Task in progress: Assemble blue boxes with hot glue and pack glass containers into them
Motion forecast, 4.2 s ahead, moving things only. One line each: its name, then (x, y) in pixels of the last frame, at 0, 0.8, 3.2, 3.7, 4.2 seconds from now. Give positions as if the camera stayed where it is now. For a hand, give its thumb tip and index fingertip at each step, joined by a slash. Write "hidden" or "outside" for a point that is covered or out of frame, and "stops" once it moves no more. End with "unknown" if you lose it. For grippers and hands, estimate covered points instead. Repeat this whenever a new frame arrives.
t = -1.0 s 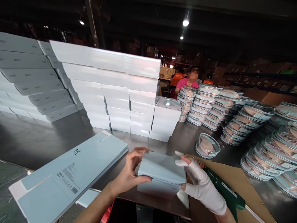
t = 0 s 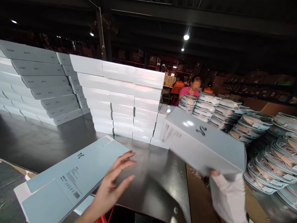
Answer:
green hot glue gun: (225, 200) (225, 200) (249, 221) hidden hidden
light blue cardboard box: (204, 142) (173, 109) stops
light blue cardboard box: (74, 175) (65, 173) (161, 222) (158, 221) outside
left hand: (130, 173)/(134, 162) (83, 148)/(68, 148) outside/(153, 205) outside/(160, 208) outside/(147, 206)
right hand: (208, 163)/(225, 146) (174, 167)/(174, 159) outside/(232, 210) unknown

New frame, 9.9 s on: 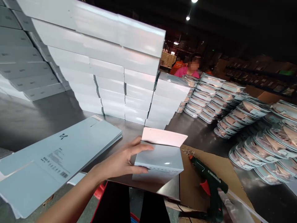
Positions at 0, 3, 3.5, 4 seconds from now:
light blue cardboard box: (159, 161) (180, 74) stops
light blue cardboard box: (53, 158) (78, 170) (152, 213) (174, 173)
left hand: (146, 168)/(154, 150) (76, 139)/(66, 137) unknown
right hand: (219, 181)/(215, 179) (145, 197)/(146, 187) (162, 220)/(155, 215) (197, 172)/(199, 140)

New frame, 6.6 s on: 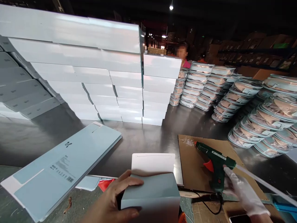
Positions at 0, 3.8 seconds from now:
light blue cardboard box: (151, 189) (148, 167)
left hand: (136, 211)/(139, 183) (135, 176)/(133, 149)
right hand: (222, 163)/(222, 170) (175, 174)/(164, 150)

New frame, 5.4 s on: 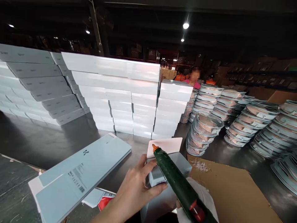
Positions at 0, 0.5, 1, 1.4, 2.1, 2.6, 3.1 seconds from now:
green hot glue gun: (180, 185) (192, 188) (206, 192) (219, 195) stops
light blue cardboard box: (165, 180) (165, 180) (164, 174) (162, 178) (157, 174) (197, 65) (174, 71)
light blue cardboard box: (81, 172) (81, 172) (81, 172) (81, 172) (81, 172) (81, 172) (85, 166)
left hand: (161, 181)/(163, 163) (158, 180)/(158, 162) (151, 188)/(157, 166) (150, 186)/(146, 161) (144, 169)/(142, 157) (130, 164)/(133, 161) (100, 149)/(92, 142)

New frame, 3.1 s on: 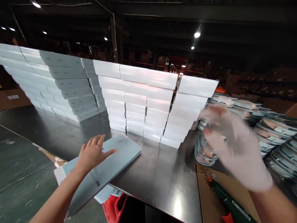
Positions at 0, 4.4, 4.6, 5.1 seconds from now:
green hot glue gun: (232, 206) (246, 220) (242, 213) (242, 213)
light blue cardboard box: (100, 164) outside outside outside
left hand: (114, 149)/(107, 141) outside/(153, 213) outside/(154, 214) outside
right hand: (204, 125)/(204, 107) outside outside/(212, 196) outside

